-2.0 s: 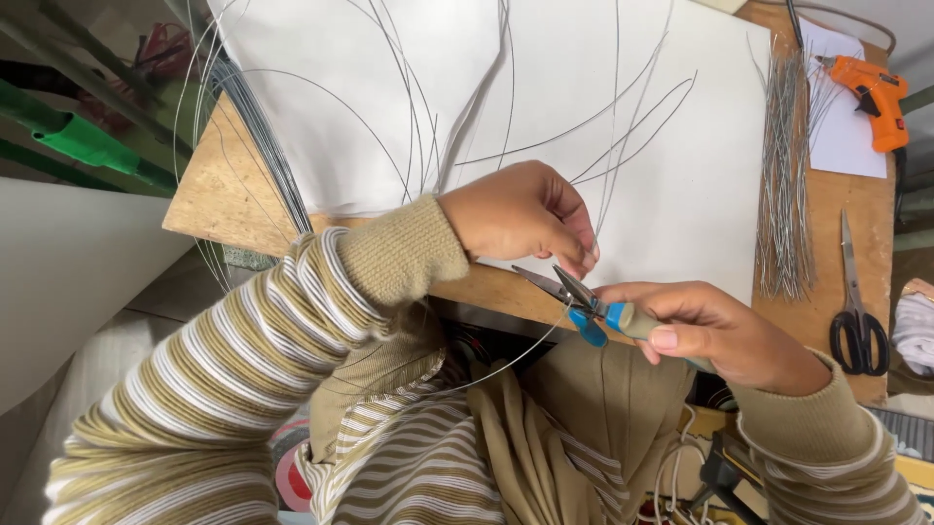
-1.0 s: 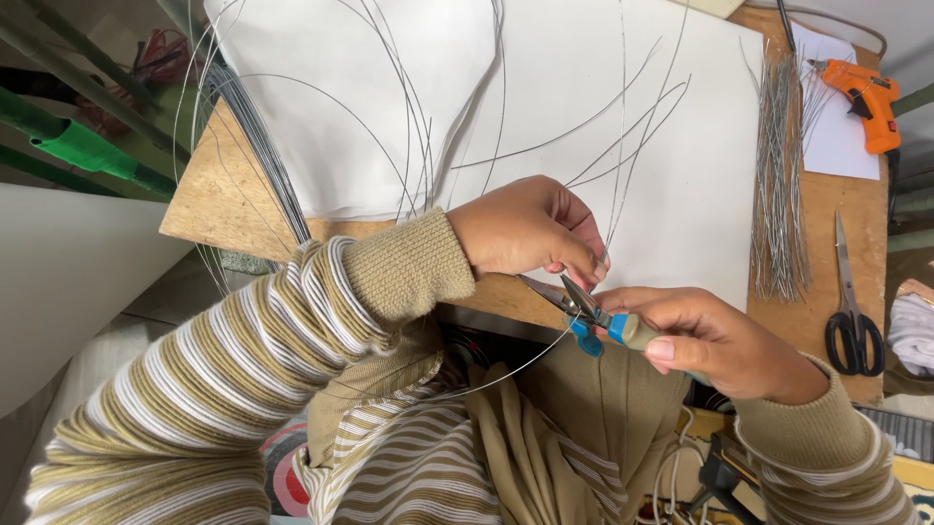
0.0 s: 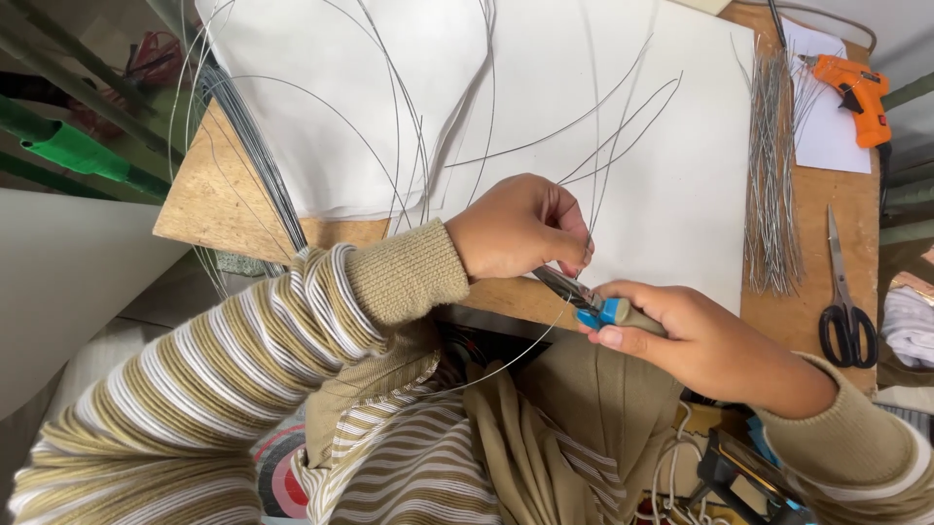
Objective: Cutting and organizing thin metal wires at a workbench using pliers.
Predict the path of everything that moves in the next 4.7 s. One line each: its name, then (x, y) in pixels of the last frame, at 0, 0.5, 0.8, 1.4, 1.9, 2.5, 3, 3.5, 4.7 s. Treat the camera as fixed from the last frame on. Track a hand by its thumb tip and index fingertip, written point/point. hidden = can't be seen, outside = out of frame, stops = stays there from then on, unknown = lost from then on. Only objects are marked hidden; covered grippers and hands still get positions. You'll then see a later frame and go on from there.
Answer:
blue-handled needle-nose pliers: (595, 306) (599, 267) (604, 225) (713, 148) (701, 109) (815, 115) (639, 310) (553, 315) (566, 316)
coil of thin metal wire: (266, 166) (263, 168) (271, 181) (271, 181) (271, 181) (271, 181) (271, 181) (277, 195) (264, 195)
cut length of thin wire: hidden (621, 107) (621, 122) (621, 148) (614, 141) (612, 131) stops
cut length of thin wire: (603, 197) (615, 151) hidden hidden hidden (693, 204) (620, 231) (532, 264) (507, 225)
left hand: (581, 258)/(574, 266) (592, 224)/(586, 223) (578, 170)/(568, 173) (572, 211)/(576, 215) (540, 231)/(544, 233) (505, 173)/(552, 192) (435, 143)/(526, 170) (475, 82)/(554, 104) (512, 198)/(544, 206)
right hand: (599, 331)/(580, 320) (589, 287)/(595, 276) (617, 246)/(621, 221) (653, 175)/(661, 169) (646, 122)/(664, 126) (743, 132)/(759, 121) (558, 333)/(581, 295) (505, 325)/(513, 319) (537, 325)/(540, 298)

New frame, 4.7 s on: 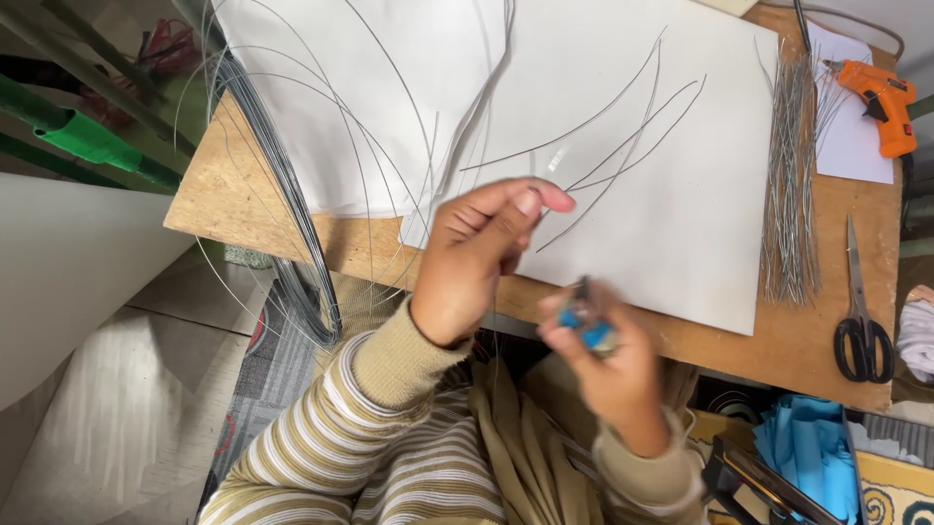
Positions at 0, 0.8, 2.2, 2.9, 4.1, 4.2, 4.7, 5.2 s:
blue-handled needle-nose pliers: (584, 321) (673, 239) stops
cut length of thin wire: (531, 227) (516, 245) (535, 296) (525, 242) (542, 260) (562, 243) (634, 236) (677, 209)
left hand: (538, 200)/(569, 209) (547, 231)/(546, 228) (592, 255)/(589, 262) (553, 218)/(552, 234) (566, 220)/(573, 234) (563, 227)/(585, 244) (573, 271)/(591, 297) (542, 303)/(574, 311)
right hand: (553, 329)/(557, 301) (657, 253)/(691, 211) (618, 222)/(602, 204) (576, 184)/(569, 201) (624, 166)/(604, 192) (654, 154)/(630, 173) (857, 58)/(807, 93) (926, 13)/(866, 45)

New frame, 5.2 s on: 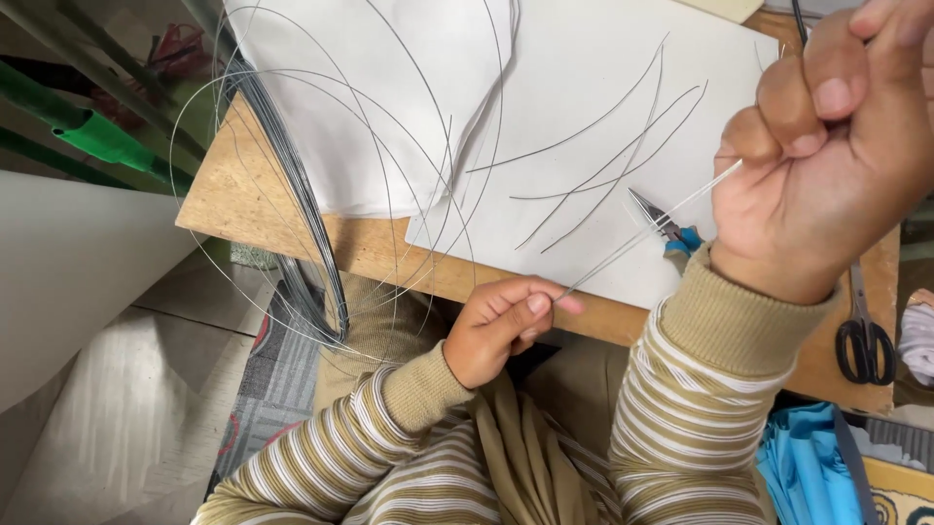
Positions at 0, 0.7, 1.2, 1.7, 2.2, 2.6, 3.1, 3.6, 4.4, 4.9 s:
blue-handled needle-nose pliers: (677, 238) (677, 238) (677, 238) (677, 238) (679, 242) (699, 246) (627, 313) (579, 332) (567, 322) (565, 313)
cut length of thin wire: (679, 207) (706, 179) (607, 150) (601, 152) (601, 147) (598, 147) (622, 173) (636, 163) (613, 149) (599, 149)
left hand: (546, 300)/(577, 309) (567, 278)/(580, 296) (596, 185)/(618, 192) (584, 178)/(599, 178) (588, 182)/(592, 194) (582, 189)/(587, 197) (616, 216)/(611, 221) (631, 195)/(623, 212) (594, 174)/(600, 192) (588, 175)/(593, 183)
right hand: (919, 15)/(862, 47) outside/(871, 14) (547, 299)/(508, 282) (543, 282)/(525, 273) (667, 262)/(689, 262) (710, 266)/(696, 277) (671, 349)/(623, 324) (616, 354)/(574, 333) (592, 335)/(596, 359) (577, 324)/(597, 353)

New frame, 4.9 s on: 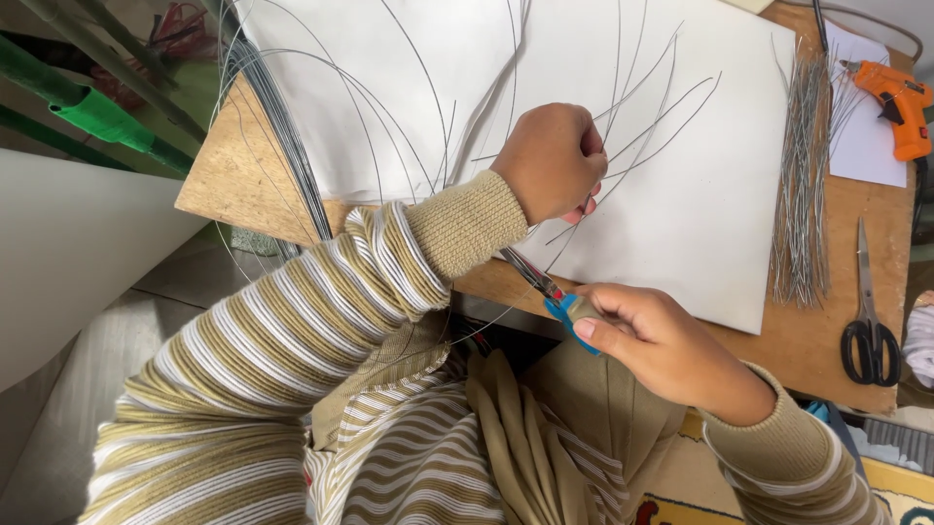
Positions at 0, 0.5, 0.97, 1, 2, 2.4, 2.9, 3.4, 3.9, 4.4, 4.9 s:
blue-handled needle-nose pliers: (566, 303) (564, 284) (594, 249) (594, 248) (611, 297) (621, 298) (615, 298) (611, 297) (616, 301) (688, 243) (706, 239)
cut length of thin wire: (606, 139) (598, 113) (634, 85) (634, 83) (585, 143) (579, 134) (582, 133) (587, 98) (575, 319) (571, 282) (606, 292)
cut length of thin wire: hidden (598, 86) (634, 67) (634, 65) (601, 115) (601, 114) (601, 116) (557, 84) (544, 114) stops
left hand: (594, 165)/(598, 174) (579, 135)/(583, 149) (620, 106)/(607, 122) (618, 104)/(606, 120) (563, 170)/(561, 169) (552, 170)/(548, 169) (549, 160)/(539, 156) (557, 122)/(565, 125) (518, 330)/(522, 346) (516, 315)/(528, 338) (538, 326)/(547, 338)
right hand: (578, 317)/(597, 346) (561, 313)/(590, 289) (590, 275)/(616, 268) (590, 274)/(615, 267) (602, 326)/(608, 308) (608, 326)/(614, 310) (605, 326)/(609, 310) (599, 326)/(604, 317) (600, 335)/(591, 332) (662, 258)/(710, 232) (719, 251)/(730, 218)

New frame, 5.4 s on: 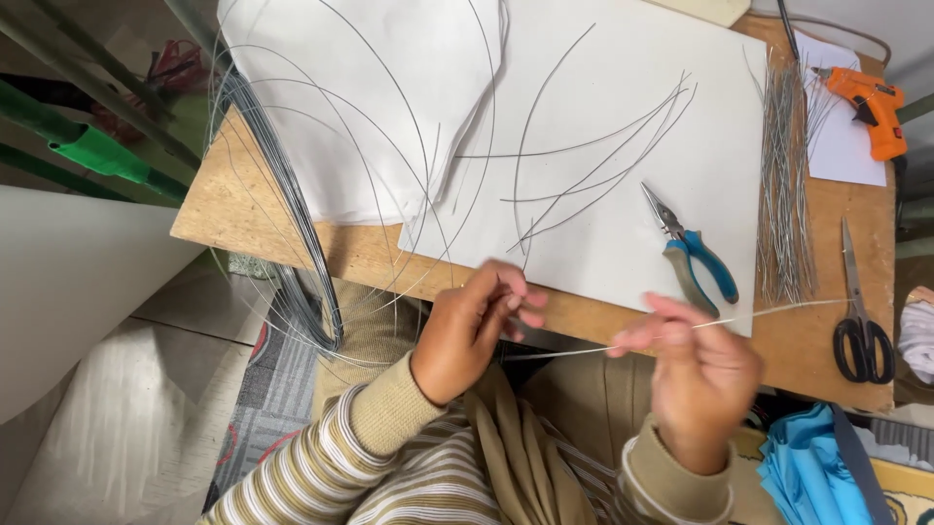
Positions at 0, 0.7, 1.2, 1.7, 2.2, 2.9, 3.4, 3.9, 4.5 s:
coil of thin metal wire: (290, 193) (288, 189) (290, 188) (289, 189) (287, 191) (286, 189) (286, 194) (288, 192) (202, 195)
cut length of thin wire: (686, 328) (552, 331) (568, 314) (567, 324) (564, 325) (567, 317) (618, 278) (650, 313) (397, 363)
left hand: (513, 295)/(530, 297) (573, 296)/(588, 298) (570, 308)/(595, 293) (551, 334)/(584, 321) (548, 333)/(567, 337) (571, 315)/(594, 324) (556, 305)/(582, 319) (459, 305)/(467, 303) (218, 364)/(225, 364)
right hand: (668, 321)/(651, 297) (558, 317)/(557, 330) (633, 267)/(626, 253) (608, 282)/(619, 271) (592, 295)/(606, 287) (618, 261)/(611, 261) (732, 206)/(733, 215) unknown

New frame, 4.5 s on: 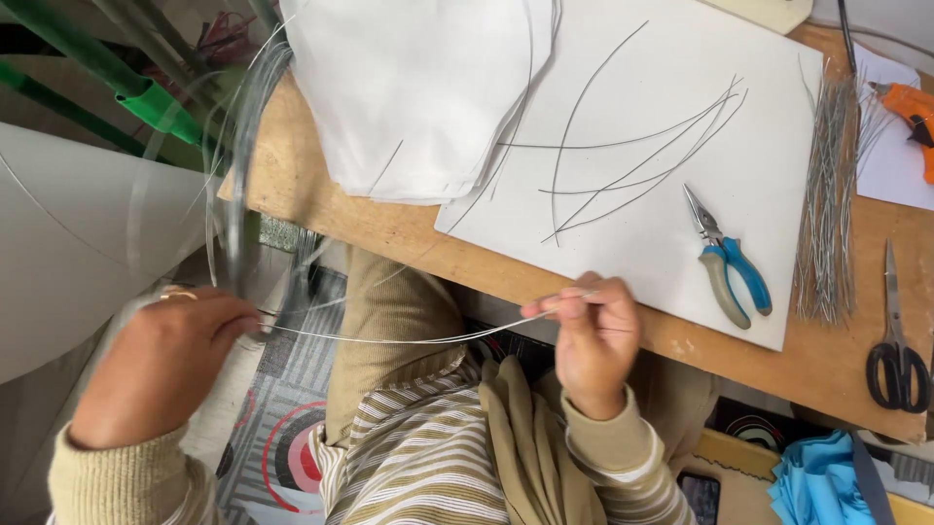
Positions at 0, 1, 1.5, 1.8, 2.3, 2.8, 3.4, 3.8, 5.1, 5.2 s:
blue-handled needle-nose pliers: (719, 249) (719, 249) (719, 249) (719, 249) (722, 246) (698, 278) (629, 310) (617, 294) (600, 284) (596, 280)
coil of thin metal wire: (245, 160) (331, 169) (330, 153) (331, 142) (334, 129) (328, 130) (332, 131) (330, 135) stops
cut length of thin wire: (423, 340) (714, 307) (767, 272) (778, 242) (708, 121) (709, 129) (718, 141) (724, 142) (693, 136) (686, 137)
left hand: (250, 325)/(256, 326) (518, 286)/(527, 283) (595, 319)/(607, 315) (622, 310)/(633, 301) (640, 210)/(630, 210) (654, 199)/(648, 204) (663, 218)/(656, 219) (633, 229)/(639, 235) (613, 199)/(611, 208) (613, 197)/(610, 206)
right hand: (574, 300)/(581, 300) outside unknown

